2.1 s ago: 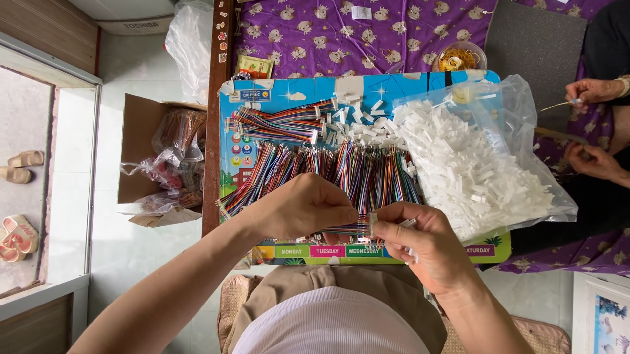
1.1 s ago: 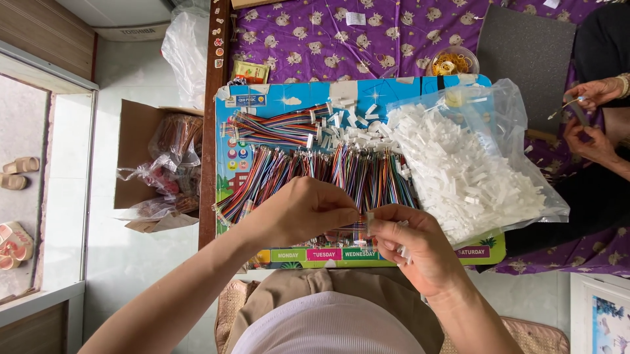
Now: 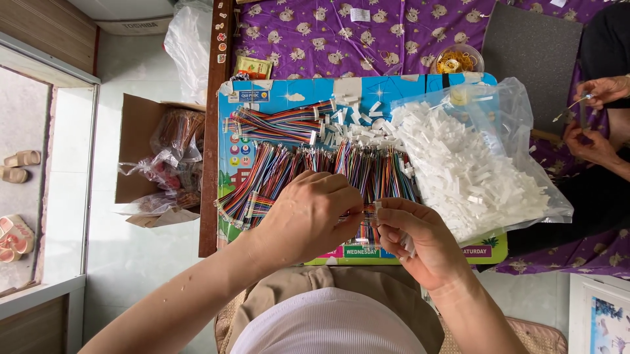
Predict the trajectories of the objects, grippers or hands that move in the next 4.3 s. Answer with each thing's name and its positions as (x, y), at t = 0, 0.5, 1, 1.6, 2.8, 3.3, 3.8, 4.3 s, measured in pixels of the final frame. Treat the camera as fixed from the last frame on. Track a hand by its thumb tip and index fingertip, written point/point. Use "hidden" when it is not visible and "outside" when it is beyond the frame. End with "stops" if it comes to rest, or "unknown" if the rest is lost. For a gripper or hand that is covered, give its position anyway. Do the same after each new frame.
multicolored ribbon cable: (310, 214) (310, 217) (310, 218) (326, 211) (311, 214) (306, 216) (310, 214) (328, 211)
small white plastic connector: (377, 210) (376, 212) (375, 214) (377, 215) (364, 215) (363, 224) (368, 213) (366, 210)
handful of white plastic connectors: (408, 243) (408, 247) (407, 248) (410, 247) (390, 232) (393, 227) (398, 223) (399, 237)
left hand: (359, 208)/(352, 212) (359, 207)/(353, 212) (356, 209)/(350, 216) (362, 213)/(356, 210) (351, 215)/(335, 229) (352, 218)/(339, 241) (356, 214)/(334, 226) (358, 214)/(351, 218)
right hand: (381, 216)/(377, 207) (378, 218)/(375, 211) (378, 219)/(372, 214) (379, 221)/(373, 213) (366, 222)/(363, 213) (360, 232)/(364, 231) (369, 222)/(370, 216) (371, 218)/(365, 208)

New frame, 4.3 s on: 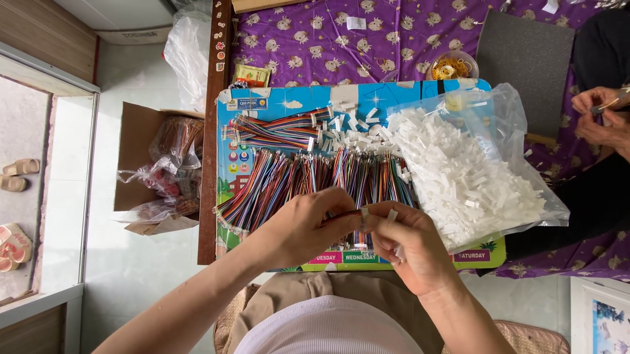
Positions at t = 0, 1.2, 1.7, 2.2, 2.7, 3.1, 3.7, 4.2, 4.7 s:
multicolored ribbon cable: (327, 217) (322, 213) (315, 213) (318, 223) (323, 229) (285, 135) (281, 128) stops
multicolored ribbon cable: hidden hidden hidden hidden hidden hidden (350, 207) (362, 184) (352, 184)
small white plastic connector: (364, 215) (379, 220) (368, 204) (366, 200) (371, 202) (345, 166) (316, 123) stops
handful of white plastic connectors: (398, 242) (402, 279) (405, 250) (400, 231) (397, 214) (414, 210) (413, 230) (413, 251) hidden
left hand: (356, 220)/(350, 223) (357, 232)/(355, 229) (353, 214)/(348, 220) (354, 212)/(351, 219) (363, 209)/(358, 217) (327, 139)/(327, 138) (357, 212)/(342, 224) (372, 210)/(359, 224) (369, 203)/(375, 201)
right hand: (370, 223)/(364, 214) (378, 236)/(380, 246) (372, 218)/(373, 225) (369, 209)/(370, 214) (372, 208)/(373, 215) (406, 176)/(382, 192) (374, 223)/(363, 234) (393, 219)/(372, 243) (373, 245)/(381, 257)

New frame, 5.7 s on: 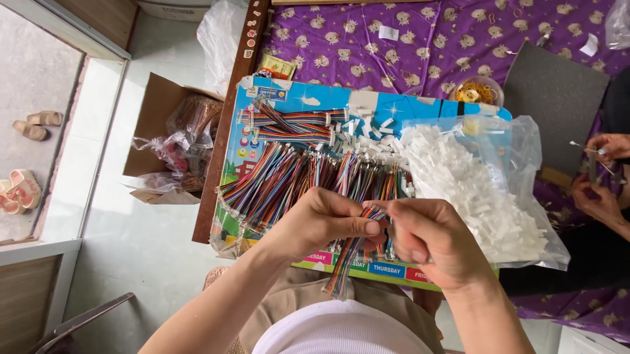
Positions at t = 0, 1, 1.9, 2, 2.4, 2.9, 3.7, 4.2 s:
multicolored ribbon cable: (352, 246) (341, 253) (324, 252) (325, 253) (324, 257) (326, 255) (312, 258) (310, 253)
small white plastic connector: hidden hidden hidden hidden hidden (376, 220) (375, 237) (375, 239)
handful of white plastic connectors: hidden hidden (400, 250) (398, 256) (401, 263) (408, 256) (417, 263) (419, 263)
left hand: (377, 229)/(368, 244) (383, 217)/(381, 238) (361, 229)/(367, 238) (363, 228)/(365, 243) (364, 233)/(369, 245) (359, 232)/(364, 244) (360, 250)/(363, 258) (361, 247)/(361, 257)
right hand: (394, 211)/(382, 214) (373, 196)/(365, 198) (384, 222)/(361, 213) (376, 219)/(361, 216) (379, 221)/(363, 217) (378, 231)/(368, 214) (381, 240)/(370, 230) (384, 244)/(372, 232)

